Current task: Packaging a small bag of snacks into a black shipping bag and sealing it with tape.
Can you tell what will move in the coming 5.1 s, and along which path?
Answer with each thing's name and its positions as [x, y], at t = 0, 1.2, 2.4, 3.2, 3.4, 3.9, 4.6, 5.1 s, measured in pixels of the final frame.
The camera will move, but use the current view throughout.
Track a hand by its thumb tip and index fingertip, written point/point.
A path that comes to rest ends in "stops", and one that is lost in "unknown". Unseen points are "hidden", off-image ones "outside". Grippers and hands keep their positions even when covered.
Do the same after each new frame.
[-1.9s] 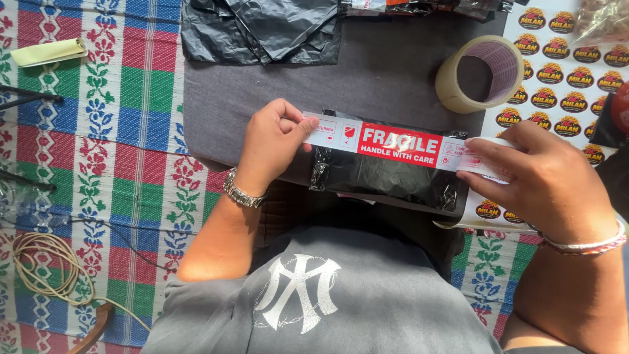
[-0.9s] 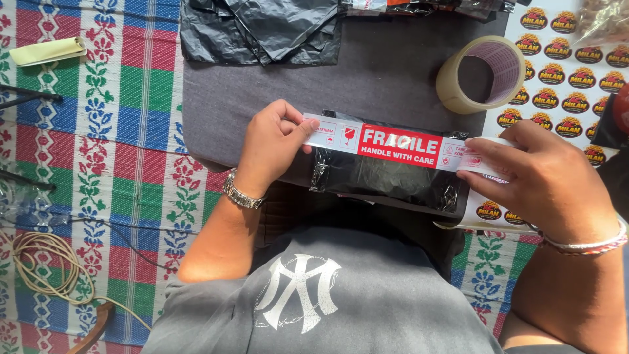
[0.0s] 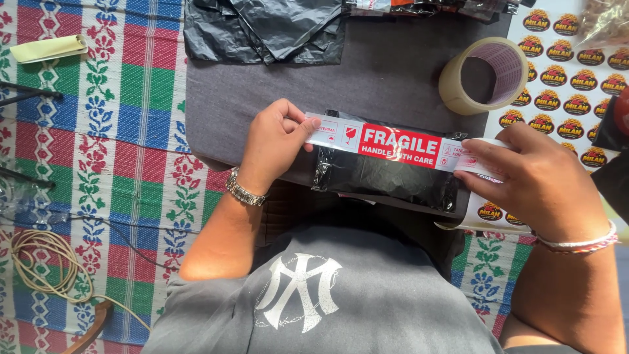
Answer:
left hand: [318, 121]/[304, 127] [315, 121]/[301, 127] [314, 116]/[302, 125] [313, 117]/[304, 120] [313, 119]/[303, 121] [308, 121]/[300, 124] [302, 126]/[279, 87] [318, 134]/[320, 131]
right hand: [467, 173]/[470, 147] [332, 191]/[348, 127] [323, 197]/[328, 128] [326, 164]/[326, 126] [335, 125]/[324, 100] [319, 136]/[316, 125] [330, 140]/[305, 92] [329, 144]/[303, 94]

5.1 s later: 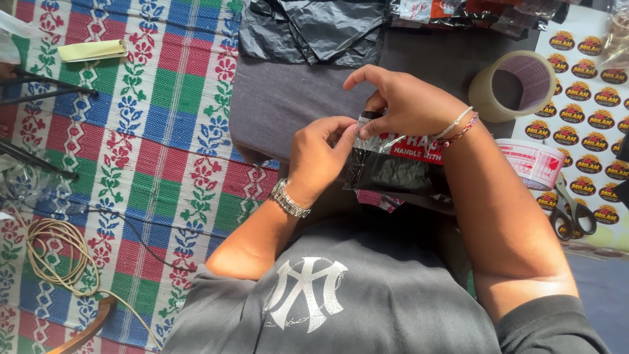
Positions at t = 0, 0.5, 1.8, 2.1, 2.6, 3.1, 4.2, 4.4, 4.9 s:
black plastic-wrapped parcel: [418, 160] [418, 162] [412, 160] [403, 162] [388, 160] [384, 159] [374, 160] stops
white and red fragile tape roll: [527, 162] [527, 162] [521, 157] [515, 157] [506, 155] [501, 155] [504, 159] [499, 156] [499, 156]
black-handled scissors: [567, 204] [567, 204] [567, 204] [567, 204] [567, 204] [567, 204] [546, 189] [544, 188] [528, 240]
left hand: [356, 127]/[357, 125] [357, 122]/[356, 131] [471, 181]/[479, 136] [458, 181]/[466, 135] [443, 179]/[448, 133] [439, 180]/[458, 148] [509, 155]/[508, 112] [519, 147]/[497, 132] [511, 146]/[505, 151]
right hand: [365, 137]/[344, 90] [368, 131]/[364, 75] [532, 167]/[541, 149] [527, 166]/[532, 151] [523, 166]/[530, 149] [521, 163]/[529, 146] [552, 219]/[561, 201] [566, 220]/[575, 206] [538, 269]/[551, 248]

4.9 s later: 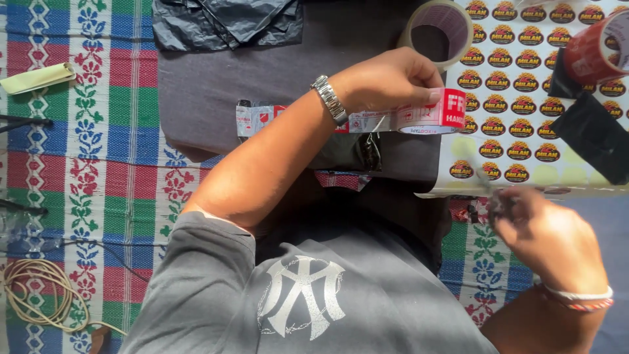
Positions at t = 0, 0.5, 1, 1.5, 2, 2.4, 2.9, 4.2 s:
white and red fragile tape roll: [432, 110] [435, 106] [438, 107] [439, 107] [439, 107] [439, 108] [440, 108] [508, 92]
black-handled scissors: [493, 195] [407, 185] [402, 170] [402, 169] [402, 168] [403, 167] [405, 163] [540, 187]
left hand: [440, 97]/[438, 104] [441, 91]/[439, 95] [451, 92]/[442, 96] [453, 92]/[446, 97] [452, 94]/[450, 99] [454, 94]/[451, 97] [455, 94]/[451, 98] [490, 119]/[491, 124]
right hand: [496, 219]/[507, 196] [400, 211]/[404, 197] [394, 186]/[398, 177] [395, 182]/[398, 174] [394, 180]/[397, 172] [395, 179]/[399, 172] [397, 174]/[401, 167] [518, 208]/[552, 205]

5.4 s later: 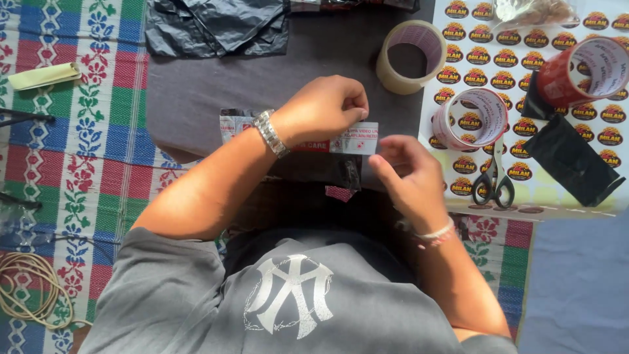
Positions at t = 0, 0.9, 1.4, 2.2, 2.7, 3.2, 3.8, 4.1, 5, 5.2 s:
black plastic-wrapped parcel: [293, 150] [317, 177] [318, 184] [337, 176] [337, 153] [329, 144] [328, 143] [333, 133] stops
left hand: [363, 112]/[362, 114] [341, 145]/[343, 148] [330, 157]/[332, 160] [301, 190]/[311, 155] [275, 115]/[281, 102] [263, 99]/[263, 79] [260, 103]/[267, 80] [317, 139]/[309, 100] [319, 131]/[310, 90] [325, 127]/[313, 81]
right hand: [371, 157]/[383, 141] [355, 143]/[350, 152] [329, 172]/[334, 164] [392, 142]/[395, 153] [404, 121]/[423, 108] [393, 121]/[396, 112] [370, 121]/[383, 114] [315, 145]/[343, 104] [529, 98]/[513, 108] [554, 96]/[592, 77]

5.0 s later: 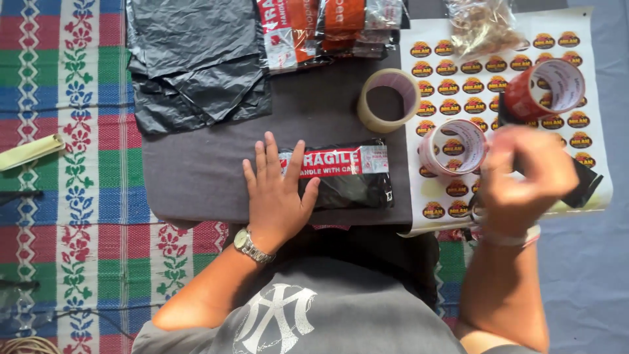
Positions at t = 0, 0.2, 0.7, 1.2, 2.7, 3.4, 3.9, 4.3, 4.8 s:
orange Shopee tape roll: [544, 90] [544, 90] [482, 159] [405, 226] [440, 217] [463, 198] [447, 198] [440, 219] [438, 211]
left hand: [316, 180]/[301, 143] [321, 175]/[303, 135] [428, 172]/[437, 133] [403, 206]/[404, 203] [272, 174]/[274, 177] [259, 179]/[262, 180] [260, 177]/[263, 180] [275, 212]/[270, 204] [270, 203]/[266, 200]
right hand: [505, 134]/[492, 141] [524, 114]/[554, 95] [514, 190]/[511, 195] [423, 259]/[425, 253] [409, 246]/[427, 202] [449, 228]/[461, 183] [424, 205]/[427, 181] [413, 244]/[411, 199] [405, 223]/[411, 190]

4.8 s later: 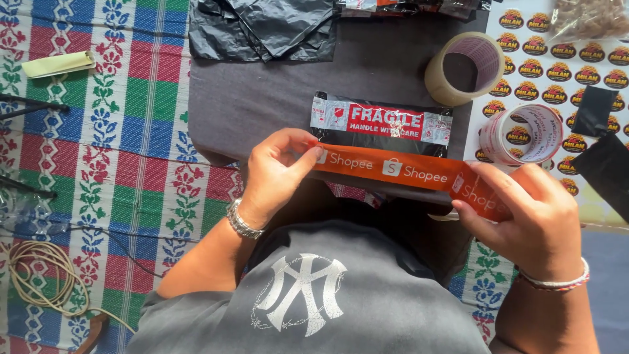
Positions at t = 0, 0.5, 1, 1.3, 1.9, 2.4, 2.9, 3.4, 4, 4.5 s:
orange Shopee tape roll: [489, 193] [481, 176] [476, 172] [476, 170] [474, 169] [472, 167] [469, 166] [466, 164] stops
left hand: [319, 149]/[315, 145] [324, 148]/[318, 137] [323, 146]/[317, 134] [325, 145]/[318, 133] [324, 144]/[317, 132] [324, 145]/[317, 132] [324, 145]/[317, 134] [324, 146]/[316, 136] [341, 123]/[335, 116] [385, 182]/[367, 124]
right hand: [457, 197]/[474, 163] [451, 179]/[465, 149] [444, 175]/[459, 147] [445, 173]/[460, 145] [443, 172]/[458, 142] [443, 172]/[456, 141] [441, 171]/[453, 141] [440, 167]/[451, 140] [438, 165]/[448, 138] [439, 164]/[446, 139]

